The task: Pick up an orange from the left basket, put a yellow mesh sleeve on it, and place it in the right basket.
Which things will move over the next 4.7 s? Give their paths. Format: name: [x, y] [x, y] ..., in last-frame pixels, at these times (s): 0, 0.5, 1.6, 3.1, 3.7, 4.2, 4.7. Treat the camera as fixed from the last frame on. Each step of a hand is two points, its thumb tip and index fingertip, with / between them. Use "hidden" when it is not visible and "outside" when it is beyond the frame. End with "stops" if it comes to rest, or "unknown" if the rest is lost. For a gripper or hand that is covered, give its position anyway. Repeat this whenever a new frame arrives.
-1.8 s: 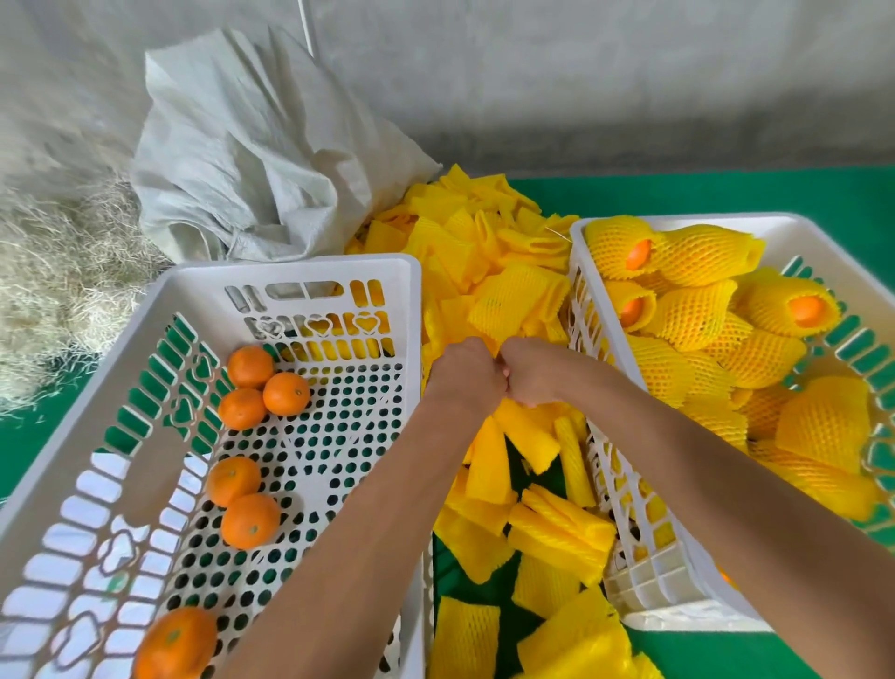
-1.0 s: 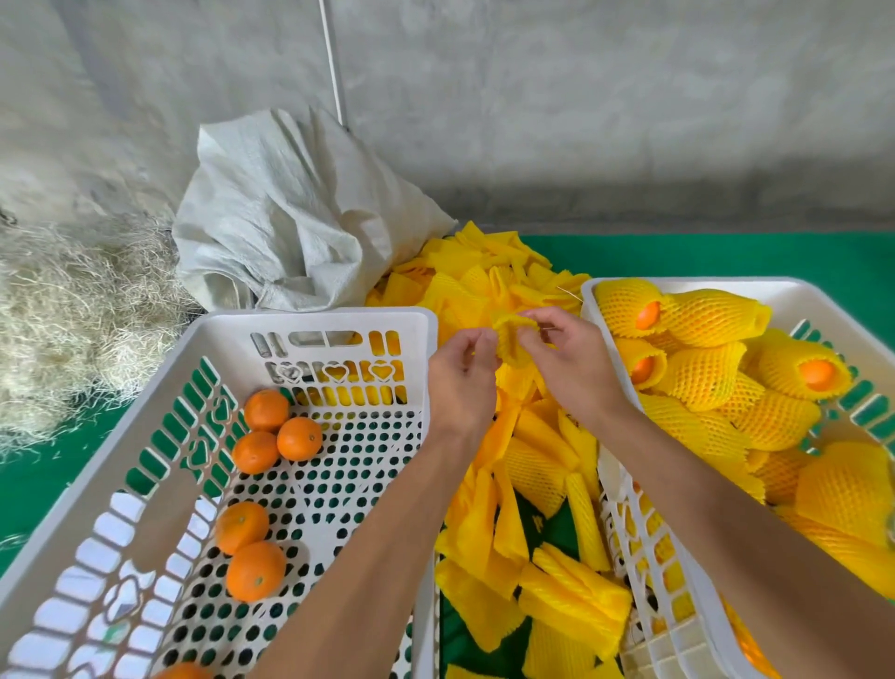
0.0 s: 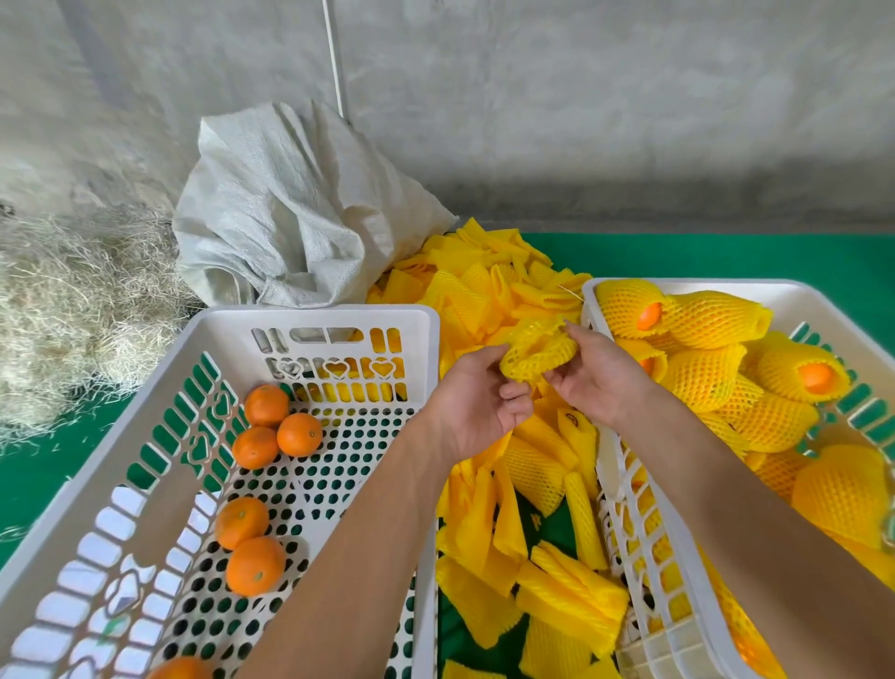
orange: [299, 434] [299, 434] [299, 431] [450, 323] [439, 325] [462, 314] [492, 330]
yellow mesh sleeve: [538, 350] [533, 365] [490, 373] [480, 303] [454, 322] [477, 328] [496, 338]
left hand: [514, 349]/[527, 358] [502, 325]/[525, 343] [305, 464]/[310, 410] [479, 317]/[462, 294] [417, 322]/[426, 295] [440, 320]/[447, 291] [456, 321]/[483, 321]
right hand: [554, 318]/[537, 319] [528, 324]/[511, 332] [500, 333]/[500, 354] [481, 343]/[463, 343] [505, 334]/[498, 344] [498, 327]/[499, 291] [533, 311]/[520, 328]

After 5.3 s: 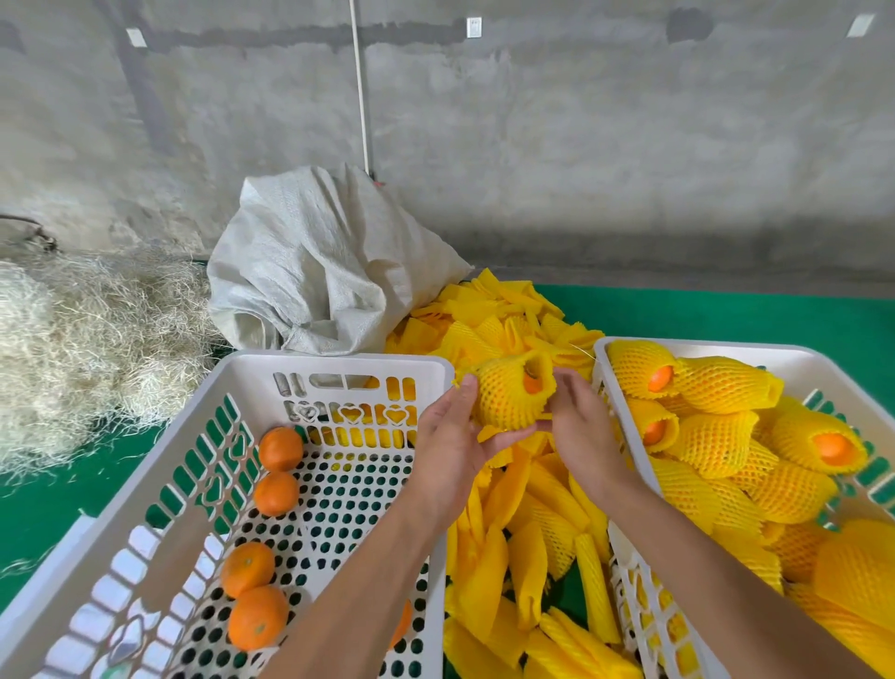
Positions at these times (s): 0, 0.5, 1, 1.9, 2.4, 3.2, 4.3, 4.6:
orange: [512, 389] [507, 390] [613, 345] [654, 405] [677, 438] stops
yellow mesh sleeve: [512, 389] [507, 390] [607, 340] [670, 431] stops
yellow mesh sleeve: hidden hidden hidden hidden hidden [515, 528] [489, 392] [504, 386]
left hand: [476, 376]/[503, 378] [466, 384]/[487, 405] [492, 386]/[510, 384] [514, 399]/[537, 424] [492, 382]/[523, 412] [498, 385]/[521, 417] [501, 397]/[482, 394] [482, 402]/[493, 388]
right hand: [552, 371]/[529, 370] [494, 408]/[509, 370] [567, 358]/[629, 320] [637, 346]/[684, 359] [499, 521]/[489, 493] [499, 503]/[514, 495] [505, 383]/[501, 386] [531, 379]/[515, 374]

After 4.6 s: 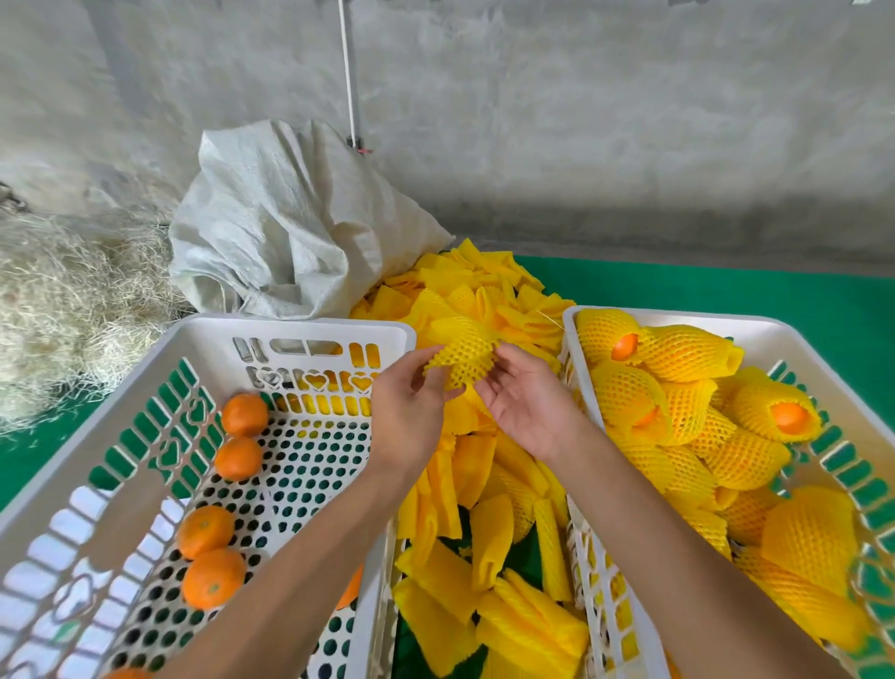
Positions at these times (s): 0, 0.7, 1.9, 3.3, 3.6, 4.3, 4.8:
orange: [348, 587] [348, 587] [398, 379] [405, 346] [421, 349] [436, 356] [440, 352]
yellow mesh sleeve: [461, 351] [475, 369] [461, 358] [417, 340] [431, 342] [443, 352] [440, 351]
left hand: [438, 367]/[451, 354] [429, 334]/[447, 352] [449, 355]/[394, 329] [390, 340]/[416, 375] [403, 340]/[413, 325] [399, 343]/[428, 341] [401, 342]/[434, 335]
right hand: [489, 345]/[474, 340] [488, 323]/[466, 331] [484, 331]/[472, 333] [459, 341]/[444, 338] [460, 344]/[449, 340] [482, 349]/[466, 336] [470, 356]/[469, 323]

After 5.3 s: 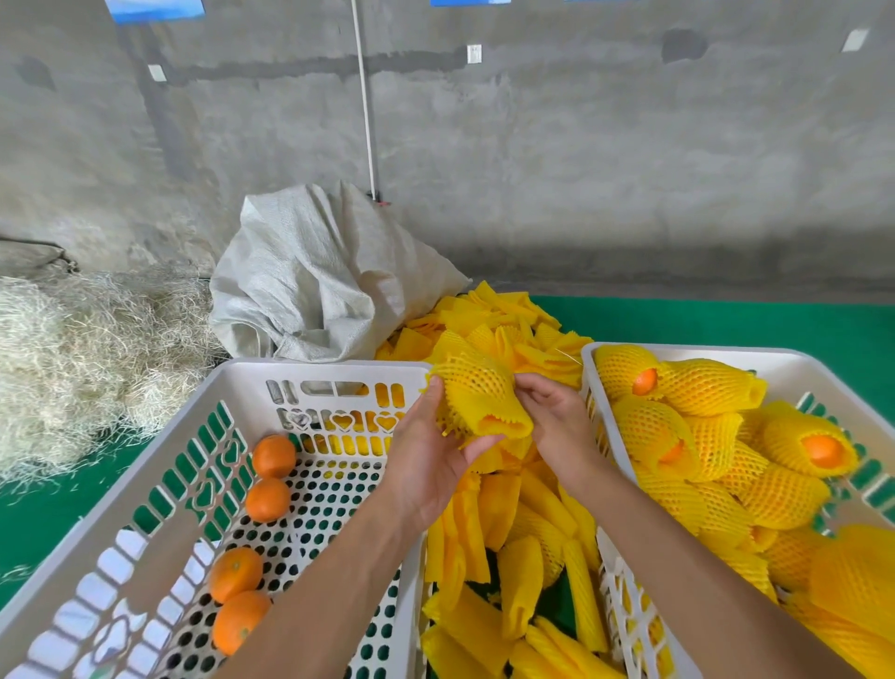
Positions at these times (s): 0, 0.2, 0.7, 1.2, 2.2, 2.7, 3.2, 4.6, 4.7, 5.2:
orange: [475, 393] [478, 396] [498, 417] [469, 383] hidden hidden [675, 376] stops
orange: [240, 622] [240, 622] [240, 622] [240, 622] [240, 622] [240, 622] [240, 622] [230, 641] [231, 641] [365, 438]
yellow mesh sleeve: [480, 395] [482, 400] [502, 417] [470, 383] [671, 356] [687, 379] stops
yellow mesh sleeve: hidden hidden hidden hidden hidden hidden hidden [469, 483] [468, 483] [491, 420]
left hand: [443, 380]/[466, 378] [440, 376]/[465, 377] [460, 376]/[485, 380] [437, 387]/[460, 377] [496, 408]/[508, 409] [495, 408]/[507, 410] [440, 379]/[477, 387] [230, 652]/[265, 607] [236, 645]/[267, 607] [383, 440]/[390, 425]
right hand: [512, 389]/[499, 378] [518, 382]/[496, 377] [513, 374]/[499, 387] [470, 410]/[472, 376] [646, 375]/[722, 331] [606, 363]/[637, 324] [458, 557]/[454, 488] [479, 466]/[478, 465] [479, 464]/[478, 464] [500, 419]/[499, 402]

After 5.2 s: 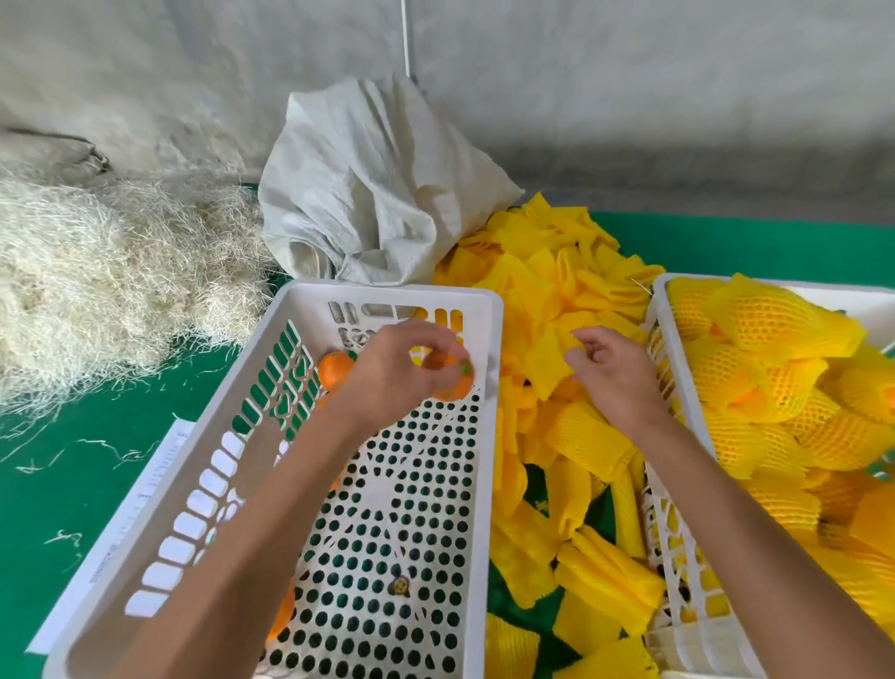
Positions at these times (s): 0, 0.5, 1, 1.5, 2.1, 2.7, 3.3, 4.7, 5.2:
orange: [447, 374] [551, 345] [555, 351] [558, 356] [597, 326] [587, 355] [551, 342] hidden [838, 345]
yellow mesh sleeve: [557, 353] [565, 325] [600, 339] [613, 316] [606, 345] [616, 326] [554, 330] [888, 340] [832, 344]
left hand: [458, 372]/[465, 359] [591, 323]/[570, 328] [574, 351]/[574, 337] [551, 337]/[564, 323] [598, 312]/[602, 314] [612, 336]/[573, 358] [556, 358]/[561, 333] [571, 381]/[584, 383] [521, 336]/[535, 357]
right hand: [567, 353]/[566, 336] [567, 328]/[569, 319] [625, 319]/[610, 314] [659, 299]/[637, 297] [636, 299]/[612, 302] [616, 308]/[623, 302] [610, 312]/[595, 350] [799, 317]/[867, 302] [561, 398]/[568, 369]

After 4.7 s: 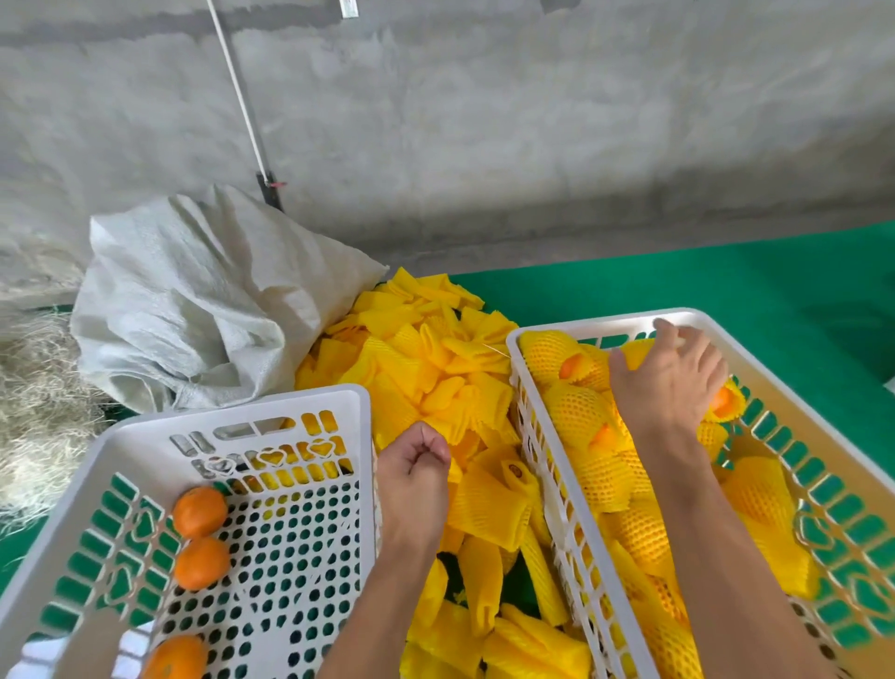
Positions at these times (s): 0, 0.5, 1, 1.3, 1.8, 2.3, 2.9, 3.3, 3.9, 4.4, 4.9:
orange: [175, 661] [175, 661] [175, 661] outside [286, 474] [407, 440] [406, 445] [406, 437] [419, 448] [419, 460] [438, 420]
yellow mesh sleeve: [685, 357] [650, 368] stops
yellow mesh sleeve: hidden hidden [486, 532] [487, 543] [449, 475] [449, 401] [447, 411] [439, 411] [460, 396] [457, 401] [471, 390]
left hand: [439, 468]/[450, 468] [379, 434]/[394, 456] [255, 559]/[232, 538] [194, 655]/[205, 640] [335, 424]/[336, 402] [454, 417]/[432, 404] [436, 415]/[419, 388] [433, 401]/[403, 390] [429, 413]/[428, 403] [400, 409]/[414, 396] [413, 391]/[416, 381]
right hand: [618, 352]/[660, 330] [447, 477]/[451, 442] [479, 517]/[475, 497] [474, 532]/[475, 504] [431, 443]/[446, 438] [469, 401]/[448, 388] [446, 411]/[431, 383] [447, 405]/[440, 387] [481, 383]/[473, 375] [482, 359]/[467, 366] [506, 356]/[488, 380]

